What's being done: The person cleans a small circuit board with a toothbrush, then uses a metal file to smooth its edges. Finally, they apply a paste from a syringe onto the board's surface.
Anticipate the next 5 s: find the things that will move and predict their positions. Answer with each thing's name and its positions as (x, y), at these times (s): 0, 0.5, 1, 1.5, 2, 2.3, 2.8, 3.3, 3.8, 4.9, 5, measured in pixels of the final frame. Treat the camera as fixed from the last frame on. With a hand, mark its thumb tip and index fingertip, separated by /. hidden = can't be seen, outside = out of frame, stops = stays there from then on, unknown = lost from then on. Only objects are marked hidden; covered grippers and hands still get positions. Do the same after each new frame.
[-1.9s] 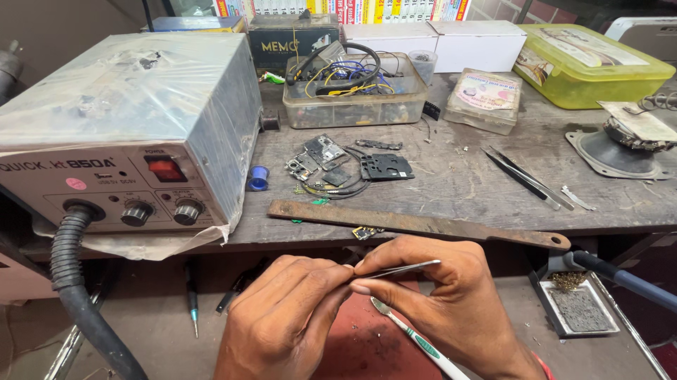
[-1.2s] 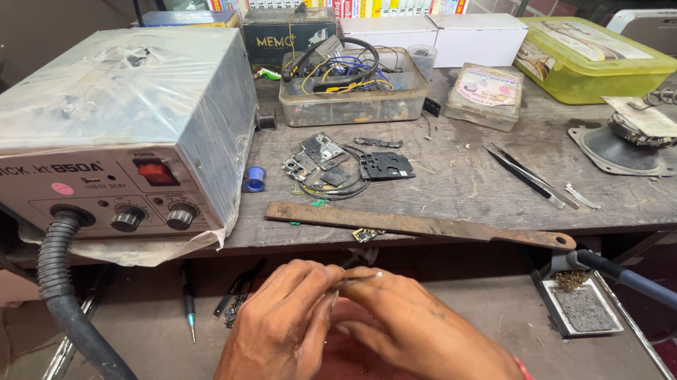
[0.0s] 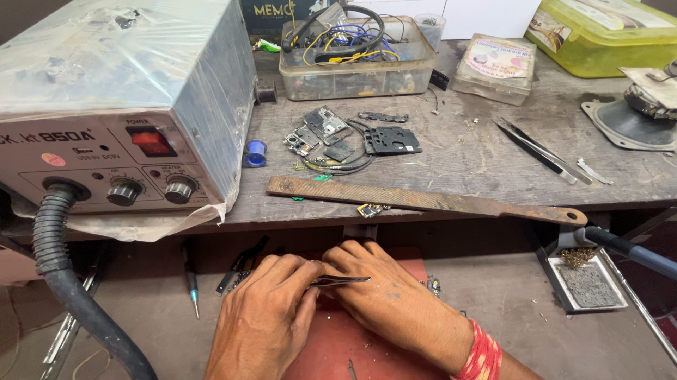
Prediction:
black tweezers with silver end: (334, 280) (337, 281) (331, 287) (327, 295) (336, 308) (344, 317) (350, 314) (361, 316) (363, 311) (373, 312) (371, 309)
paste syringe with label: hidden hidden (360, 292) (389, 285) (405, 288) (409, 294) (416, 273) (420, 260) (431, 254) (452, 255) (452, 254)
left hand: (314, 293)/(317, 267) (315, 294)/(320, 269) (318, 293)/(321, 269) (321, 294)/(329, 280) (362, 315)/(361, 284) (360, 309)/(367, 279) (364, 302)/(365, 270) (370, 293)/(372, 254) (359, 284)/(372, 240) (370, 271)/(390, 217) (375, 267)/(390, 215)
right hand: (338, 298)/(323, 275) (351, 299)/(334, 282) (363, 309)/(346, 275) (395, 306)/(389, 274) (407, 307)/(407, 273) (409, 317)/(405, 284) (452, 253)/(436, 227) (490, 201)/(424, 224) (604, 190)/(424, 233) (634, 282)/(434, 241) (663, 254)/(433, 244)

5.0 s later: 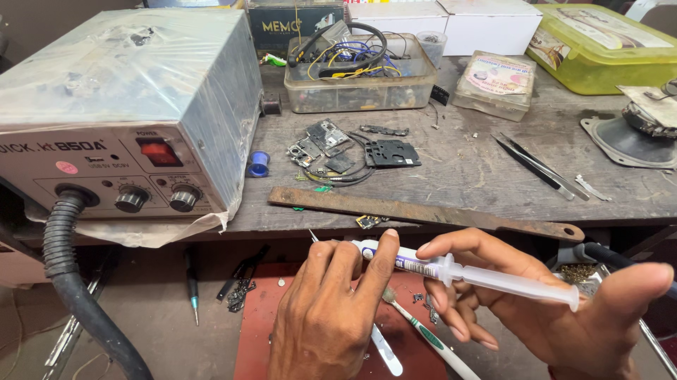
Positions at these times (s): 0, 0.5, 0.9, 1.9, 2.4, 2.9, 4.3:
black tweezers with silver end: (368, 322) (343, 307) (342, 295) (333, 281) stops
paste syringe with label: (450, 270) (506, 239) (511, 226) (498, 223) stops
left hand: (374, 281)/(389, 229) (373, 259)/(354, 215) (374, 259)/(358, 223) (368, 240)/(366, 216) (368, 239)/(364, 216) stops
right hand: (656, 277)/(433, 259) (665, 193)/(489, 235) (675, 175)/(502, 221) (642, 163)/(484, 218) (612, 164)/(486, 217) (611, 163)/(490, 214) (601, 165)/(485, 216)

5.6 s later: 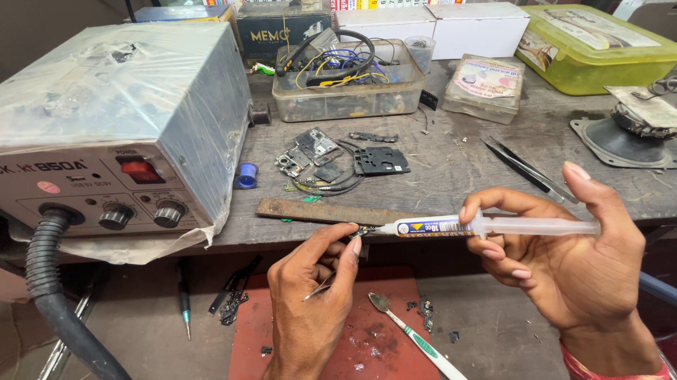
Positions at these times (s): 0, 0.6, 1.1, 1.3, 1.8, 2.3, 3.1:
paste syringe with label: (479, 225) (482, 230) (475, 241) stops
right hand: (580, 166)/(470, 218) (601, 167)/(469, 221) (601, 181)/(466, 230) (597, 177)/(465, 229) (598, 178)/(465, 230) (612, 182)/(473, 231) (605, 182)/(470, 232)

